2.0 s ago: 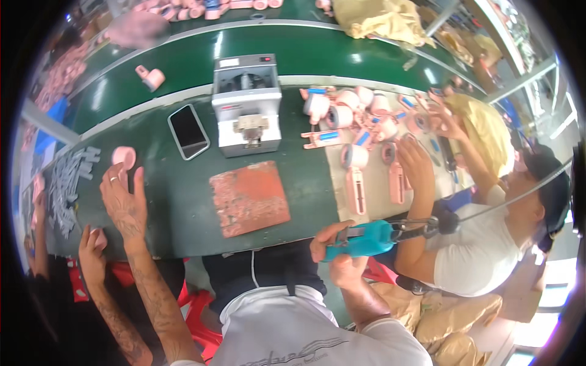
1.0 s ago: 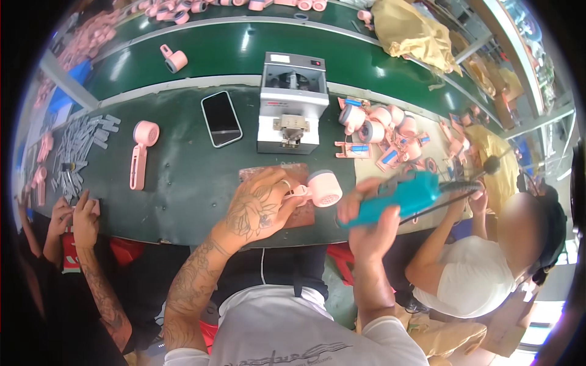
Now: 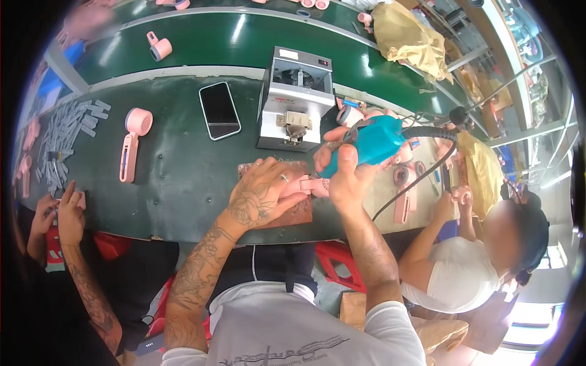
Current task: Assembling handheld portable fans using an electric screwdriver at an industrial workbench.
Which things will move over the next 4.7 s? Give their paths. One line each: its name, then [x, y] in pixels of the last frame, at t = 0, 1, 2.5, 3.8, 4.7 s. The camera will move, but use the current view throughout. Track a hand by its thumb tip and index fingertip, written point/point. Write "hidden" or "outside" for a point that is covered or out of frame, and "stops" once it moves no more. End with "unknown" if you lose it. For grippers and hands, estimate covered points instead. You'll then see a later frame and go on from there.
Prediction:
teal electric screwdriver: [368, 145] [349, 109] [369, 172] [400, 260] [375, 181]
pink handheld fan: [302, 187] [300, 186] [302, 186] hidden [120, 146]
pink handheld fan: hidden hidden hidden [362, 187] [295, 196]
left hand: [304, 197]/[295, 176] [297, 194]/[295, 177] [296, 193]/[303, 174] [361, 195]/[353, 188] [298, 204]/[293, 192]
right hand: [341, 145]/[330, 136] [319, 103]/[314, 102] [341, 177]/[330, 170] [388, 277]/[367, 247] [363, 195]/[336, 159]

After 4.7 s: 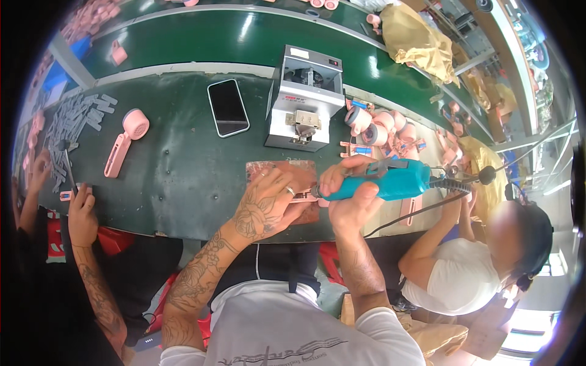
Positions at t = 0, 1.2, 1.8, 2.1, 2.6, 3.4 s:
teal electric screwdriver: [385, 181] [355, 100] [380, 146] [375, 152] [378, 120] [386, 162]
pink handheld fan: [302, 195] [310, 190] [311, 188] [311, 189] [310, 185] [308, 184]
left hand: [305, 203]/[301, 191] [310, 198]/[307, 180] [309, 199]/[299, 181] [311, 199]/[299, 181] [307, 197]/[300, 178] [303, 196]/[303, 176]
right hand: [373, 195]/[345, 158] [327, 99]/[320, 95] [354, 146]/[341, 136] [345, 155]/[336, 153] [350, 114]/[337, 111] [358, 166]/[344, 151]

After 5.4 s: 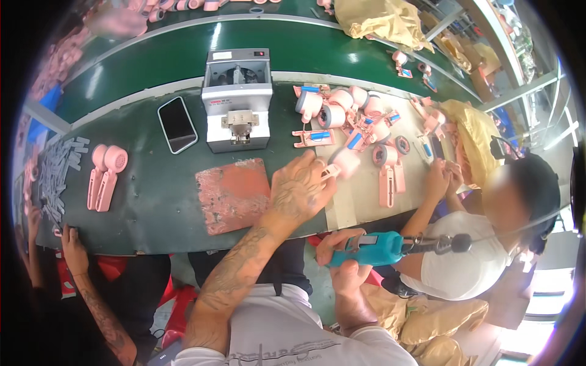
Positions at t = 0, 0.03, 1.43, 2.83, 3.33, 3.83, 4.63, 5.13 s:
teal electric screwdriver: [372, 250] [372, 246] [302, 120] [314, 134] [311, 151] [345, 203] [348, 243] [347, 240]
pink handheld fan: [331, 170] [327, 175] [264, 183] [264, 182] [259, 183] [270, 200] [140, 188] [120, 168]
left hand: [327, 179]/[321, 170] [323, 181]/[317, 171] [253, 185]/[254, 175] [254, 184]/[245, 180] [252, 184]/[249, 176] [259, 210]/[254, 197] [133, 200]/[150, 206] [130, 187]/[108, 171]
right hand: [352, 274]/[332, 237] [352, 270]/[331, 234] [270, 126]/[267, 125] [279, 139]/[272, 132] [278, 162]/[275, 156] [322, 216]/[297, 186] [342, 267]/[309, 237] [330, 264]/[306, 227]

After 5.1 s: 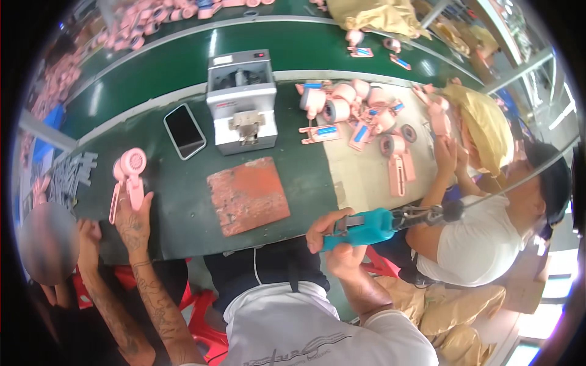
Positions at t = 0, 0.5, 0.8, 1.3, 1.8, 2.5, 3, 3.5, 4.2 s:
teal electric screwdriver: [363, 230] [365, 229] [363, 236] [381, 247] [380, 249] [285, 89] [297, 106] [311, 125] [284, 91]
pink handheld fan: [134, 178] [150, 181] stops
pink handheld fan: hidden hidden hidden [364, 167] [359, 163] [271, 189] [268, 183] stops
left hand: [145, 195]/[123, 181] [152, 188]/[131, 177] [315, 189]/[306, 176] [321, 184]/[316, 176] [364, 173]/[351, 169] [278, 199]/[270, 179] [275, 193]/[268, 172] [277, 194]/[272, 174] [270, 189]/[264, 174]
right hand: [347, 254]/[321, 220] [350, 256]/[330, 225] [352, 263]/[328, 230] [364, 272]/[345, 239] [361, 272]/[342, 239] [257, 98]/[256, 94] [265, 112]/[262, 111] [277, 136]/[278, 136] [250, 95]/[253, 95]

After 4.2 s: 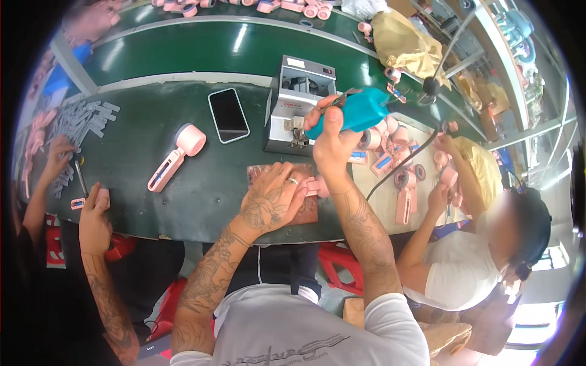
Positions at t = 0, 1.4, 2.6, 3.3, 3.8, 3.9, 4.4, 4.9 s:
teal electric screwdriver: [355, 113] [361, 165] [390, 260] [393, 207] [347, 105] [344, 105] [367, 138] [356, 142]
pink handheld fan: [308, 187] [302, 188] [145, 141] stops
pink handheld fan: hidden hidden [374, 192] [312, 193] [304, 184] stops
left hand: [304, 192]/[300, 178] [300, 196]/[298, 180] [386, 205]/[366, 197] [305, 195]/[297, 190] [306, 195]/[302, 172] [306, 195]/[303, 171] [305, 196]/[296, 176] [305, 195]/[291, 177]
right hand: [331, 108]/[322, 106] [340, 171]/[330, 166] [377, 276]/[356, 249] [383, 214]/[355, 194] [323, 102]/[313, 103] [318, 104]/[311, 106] [341, 137]/[330, 134] [331, 143]/[324, 148]

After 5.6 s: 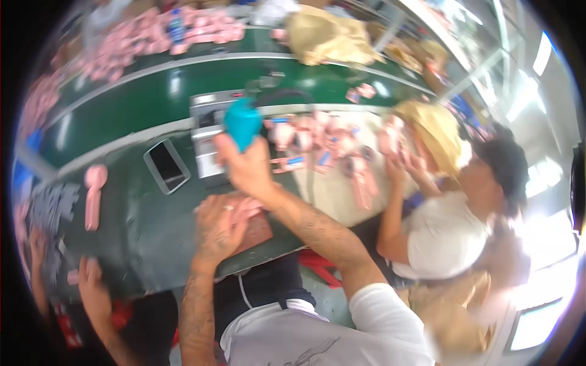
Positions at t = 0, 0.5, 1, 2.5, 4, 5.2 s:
teal electric screwdriver: [242, 124] [301, 161] [292, 167] [343, 228] [332, 205] [284, 149]
pink handheld fan: [245, 208] [248, 206] [241, 208] [110, 207] [112, 198] hidden
pink handheld fan: hidden hidden hidden [312, 193] [260, 212] [245, 207]
left hand: [245, 215]/[240, 203] [246, 215]/[245, 198] [246, 216]/[244, 201] [111, 217]/[103, 211] [259, 221]/[251, 213] [252, 218]/[239, 205]
right hand: [221, 137]/[225, 154] [270, 172]/[261, 167] [266, 183]/[261, 182] [342, 245]/[315, 226] [329, 216]/[300, 200] [257, 161]/[251, 155]

